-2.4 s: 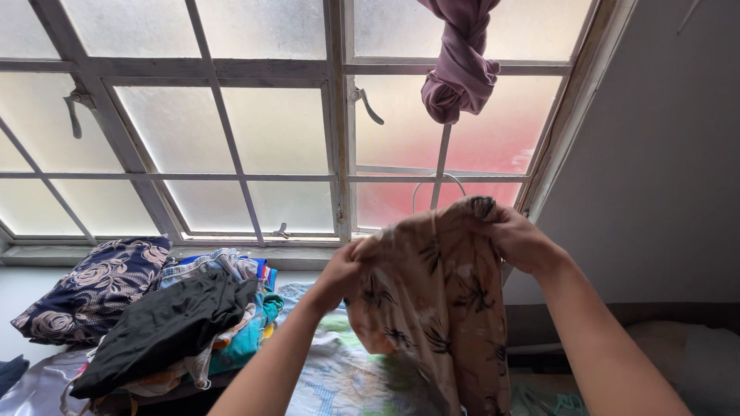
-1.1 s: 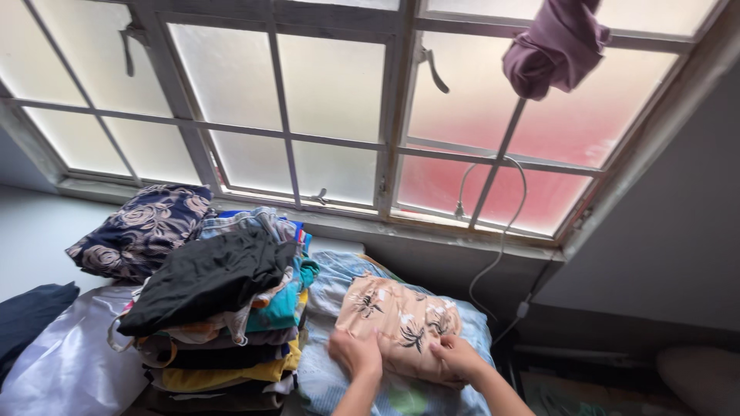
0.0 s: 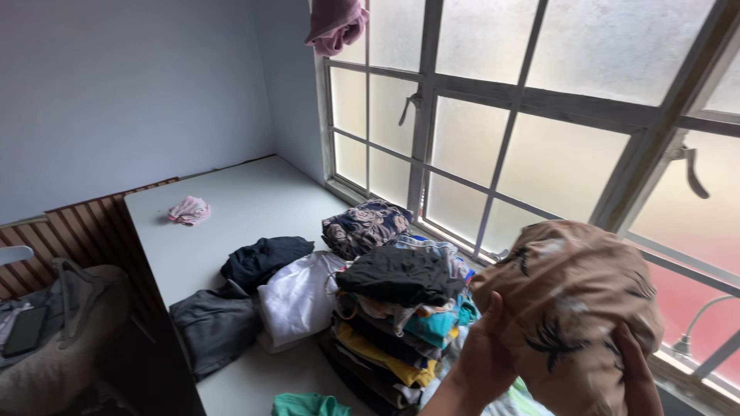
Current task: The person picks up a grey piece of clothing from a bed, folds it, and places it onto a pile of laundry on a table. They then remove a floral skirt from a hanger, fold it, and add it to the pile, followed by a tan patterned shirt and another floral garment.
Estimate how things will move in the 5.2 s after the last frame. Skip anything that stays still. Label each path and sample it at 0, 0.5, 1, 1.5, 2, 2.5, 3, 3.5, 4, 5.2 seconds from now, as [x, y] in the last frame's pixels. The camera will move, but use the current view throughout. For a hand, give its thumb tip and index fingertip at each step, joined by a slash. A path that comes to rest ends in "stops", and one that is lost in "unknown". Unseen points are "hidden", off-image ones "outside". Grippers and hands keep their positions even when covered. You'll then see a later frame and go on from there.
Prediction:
tan palm-print garment: [569, 306] [368, 194] [337, 160] [342, 197] [348, 206] [311, 176] hidden hidden hidden hidden
left hand: [493, 293]/[538, 288] [350, 200]/[367, 196] [331, 165]/[334, 160] [358, 203]/[363, 191] [364, 215]/[368, 203] [442, 250]/[460, 220] outside unknown
right hand: [602, 310]/[579, 302] [424, 201]/[419, 207] [379, 165]/[374, 172] [369, 217]/[383, 202] [385, 219]/[405, 196] [457, 278]/[521, 238] unknown

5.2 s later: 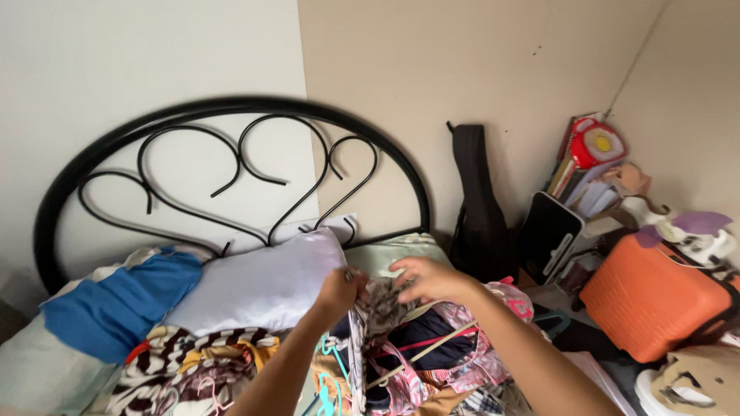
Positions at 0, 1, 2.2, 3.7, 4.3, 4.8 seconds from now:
grey and white floral garment: [379, 310] [372, 317] [376, 321] [375, 337] [369, 346] [386, 328]
left hand: [361, 278]/[367, 282] [338, 390]/[342, 396] [359, 346]/[341, 333] [328, 394]/[325, 401] [373, 410]/[358, 393] [383, 408]/[363, 390]
right hand: [402, 298]/[393, 272] [376, 277]/[365, 271] [347, 309]/[332, 311] [344, 308]/[327, 314] [348, 312]/[328, 317] [394, 281]/[385, 286]

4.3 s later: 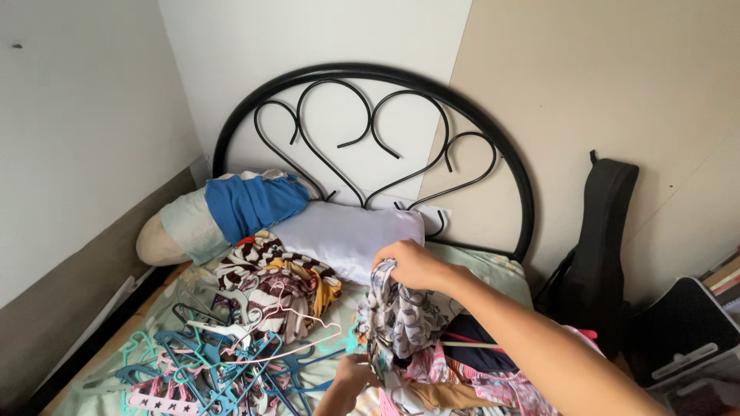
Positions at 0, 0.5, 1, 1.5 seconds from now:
grey and white floral garment: [399, 318] [422, 313] [425, 302] [426, 317]
left hand: [378, 378]/[372, 358] [387, 382]/[377, 358] [394, 394]/[386, 368] [394, 389]/[395, 377]
right hand: [393, 268]/[375, 264] [448, 270]/[437, 270] [404, 329]/[377, 320] [404, 368]/[391, 361]

